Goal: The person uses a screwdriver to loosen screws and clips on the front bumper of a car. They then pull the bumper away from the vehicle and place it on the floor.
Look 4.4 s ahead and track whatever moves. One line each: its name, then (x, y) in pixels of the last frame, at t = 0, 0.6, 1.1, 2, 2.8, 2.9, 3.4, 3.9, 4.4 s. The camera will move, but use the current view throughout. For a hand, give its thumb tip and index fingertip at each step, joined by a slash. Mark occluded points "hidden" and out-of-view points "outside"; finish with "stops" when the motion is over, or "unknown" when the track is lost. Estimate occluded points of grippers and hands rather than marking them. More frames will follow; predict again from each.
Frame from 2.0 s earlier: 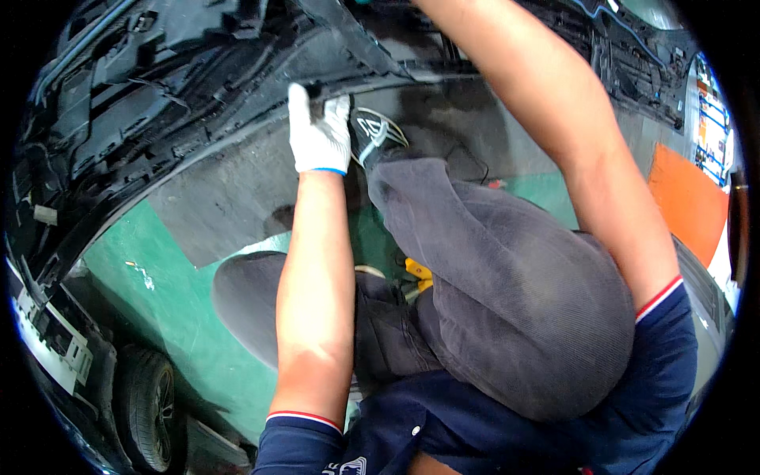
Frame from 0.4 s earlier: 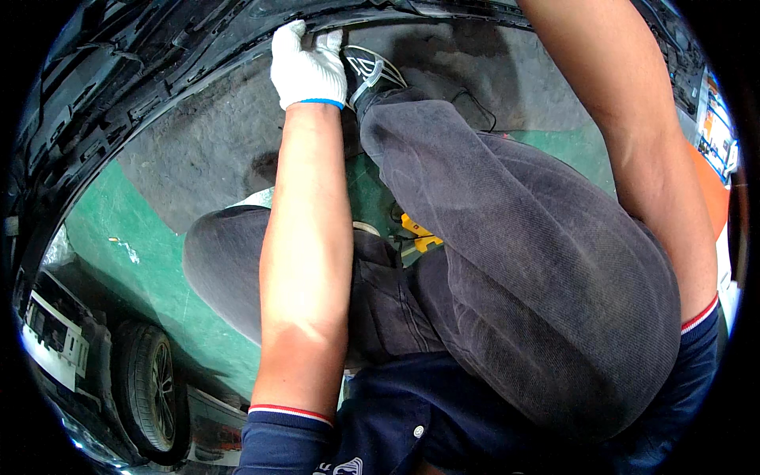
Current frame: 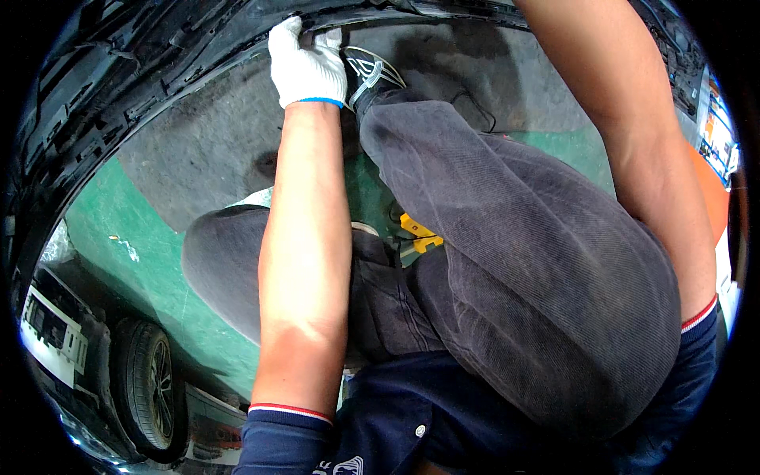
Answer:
black car front bumper: (226, 21) outside outside outside outside outside outside outside outside
left hand: (289, 20)/(293, 10) outside/(335, 22) outside outside (177, 31)/(200, 24) (180, 52)/(202, 40) (287, 17)/(289, 10) (320, 27)/(301, 23) (324, 30)/(308, 29)

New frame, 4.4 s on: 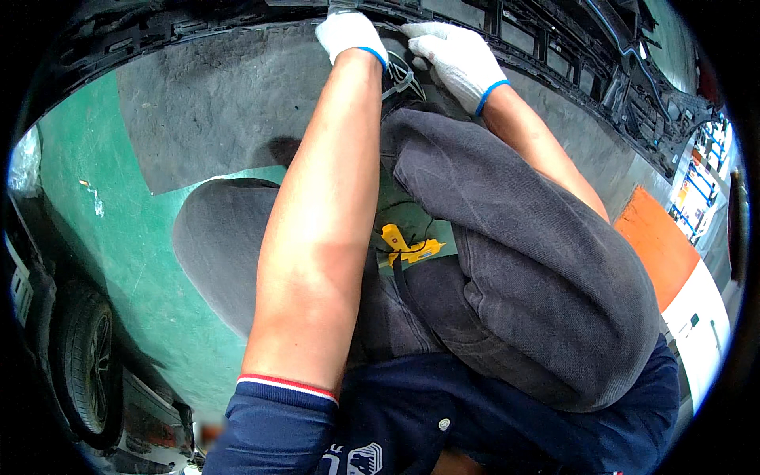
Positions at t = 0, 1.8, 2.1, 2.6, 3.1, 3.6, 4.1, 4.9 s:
black car front bumper: (475, 14) (553, 54) (565, 64) (560, 63) (554, 52) outside outside outside
green-handled screwdriver: (398, 27) hidden hidden (443, 43) (431, 29) (411, 26) (415, 37) (404, 14)
left hand: (364, 32)/(349, 27) outside outside outside outside outside outside outside
right hand: (418, 42)/(406, 29) (414, 21)/(406, 29) (420, 22)/(411, 27) (445, 27)/(437, 31) (441, 22)/(425, 22) (424, 41)/(412, 32) (428, 50)/(418, 41) (392, 25)/(395, 32)

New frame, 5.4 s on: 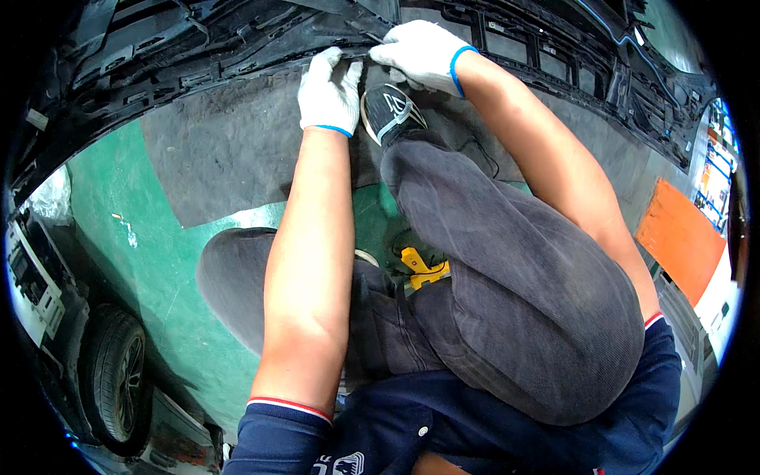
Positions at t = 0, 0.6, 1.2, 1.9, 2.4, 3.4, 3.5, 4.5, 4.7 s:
black car front bumper: (380, 17) (366, 27) (362, 8) (390, 16) (365, 46) (369, 34) (368, 32) (375, 17) (376, 15)
green-handled screwdriver: (378, 38) (372, 38) (368, 36) (378, 49) (384, 54) (374, 49) (375, 48) (369, 43) (369, 45)
left hand: (327, 53)/(332, 47) (319, 53)/(332, 48) (352, 59)/(360, 65) (354, 11)/(340, 24) (342, 6)/(321, 28) (327, 10)/(320, 25) (327, 10)/(320, 25) (329, 17)/(309, 28) (330, 16)/(310, 29)
right hand: (371, 56)/(386, 59) (371, 53)/(392, 60) (372, 56)/(390, 66) (375, 62)/(386, 74) (385, 69)/(397, 70) (395, 62)/(396, 61) (391, 63)/(395, 62) (393, 56)/(397, 54) (388, 61)/(396, 55)

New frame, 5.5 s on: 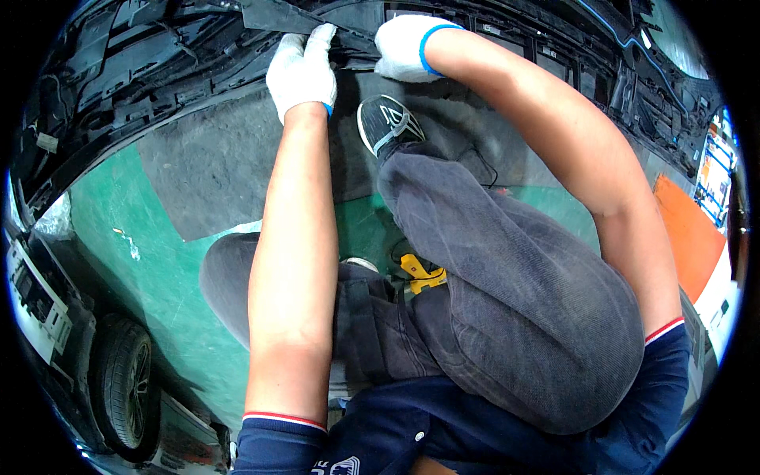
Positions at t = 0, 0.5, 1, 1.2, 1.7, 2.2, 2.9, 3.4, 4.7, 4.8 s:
black car front bumper: (368, 17) (388, 17) (392, 25) (392, 22) (369, 28) (370, 33) (375, 32) (399, 31) (410, 8) (408, 5)
green-handled screwdriver: (368, 51) (371, 56) (383, 64) (383, 59) (381, 43) (378, 40) (378, 47) (374, 61) (331, 57) (327, 59)
left hand: (326, 26)/(307, 32) (326, 26)/(307, 34) (330, 24)/(308, 32) (334, 25)/(311, 34) (314, 62)/(317, 54) (308, 47)/(317, 42) (282, 60)/(305, 48) (287, 53)/(310, 37) (312, 48)/(331, 33) (312, 48)/(332, 32)
right hand: (382, 66)/(397, 58) (381, 75)/(396, 70) (391, 83)/(403, 79) (394, 72)/(401, 64) (386, 62)/(394, 52) (385, 57)/(397, 53) (387, 62)/(399, 59) (381, 74)/(398, 75) (348, 74)/(357, 70) (346, 75)/(356, 73)

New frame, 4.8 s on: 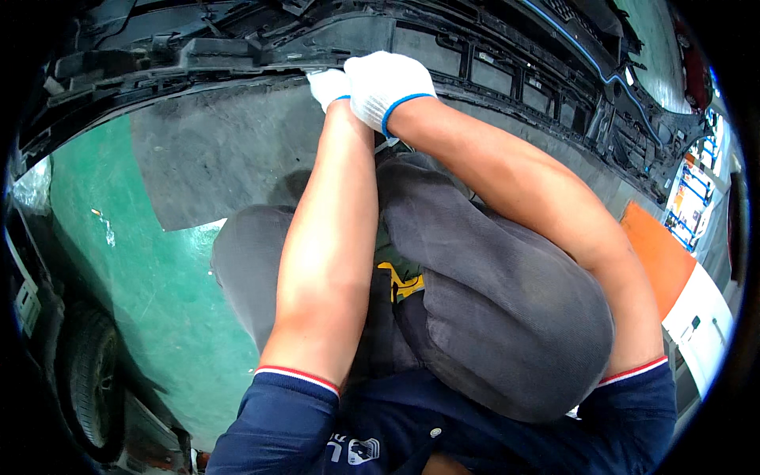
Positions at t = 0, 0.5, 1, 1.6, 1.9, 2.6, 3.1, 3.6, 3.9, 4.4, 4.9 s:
black car front bumper: (416, 26) (411, 18) (409, 12) (411, 14) (420, 17) (418, 2) outside outside (405, 0) outside outside
green-handled screwdriver: (337, 67) hidden hidden (372, 73) (382, 74) (433, 51) (400, 38) (384, 47) (383, 44) (388, 44) (390, 45)
left hand: (320, 54)/(340, 41) (315, 56)/(340, 40) (314, 55)/(343, 36) (320, 51)/(336, 41) (320, 47)/(333, 55) (279, 47)/(262, 60) (269, 49)/(242, 60) (261, 60)/(245, 62) (259, 62)/(252, 62) (197, 56)/(192, 68) (203, 59)/(185, 61)
right hand: (353, 85)/(361, 84) (346, 85)/(353, 84) (346, 82)/(352, 82) (391, 83)/(385, 77) (398, 89)/(395, 78) (426, 80)/(422, 70) (384, 67)/(401, 56) (374, 73)/(395, 68) (374, 72)/(395, 66) (377, 71)/(399, 66) (382, 57)/(386, 54)

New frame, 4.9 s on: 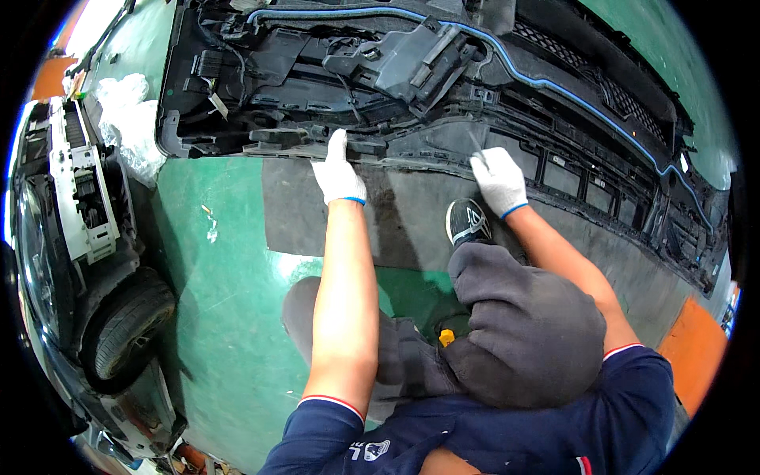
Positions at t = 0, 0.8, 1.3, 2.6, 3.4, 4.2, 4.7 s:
black car front bumper: (475, 97) (452, 76) (459, 77) (456, 79) (438, 81) (384, 79) (378, 92)
green-handled screwdriver: (479, 150) (341, 97) (348, 128) (350, 122) (319, 145) (319, 134) (247, 101)
left hand: (341, 133)/(323, 127) (349, 138)/(328, 131) (288, 141)/(291, 132) (272, 142)/(280, 128) (276, 150)/(286, 135) (281, 130)/(285, 127) (285, 129)/(287, 122)
right hand: (472, 160)/(475, 157) (358, 118)/(365, 107) (353, 150)/(354, 140) (348, 139)/(347, 127) (334, 165)/(327, 145) (322, 149)/(326, 123) (263, 149)/(261, 108)

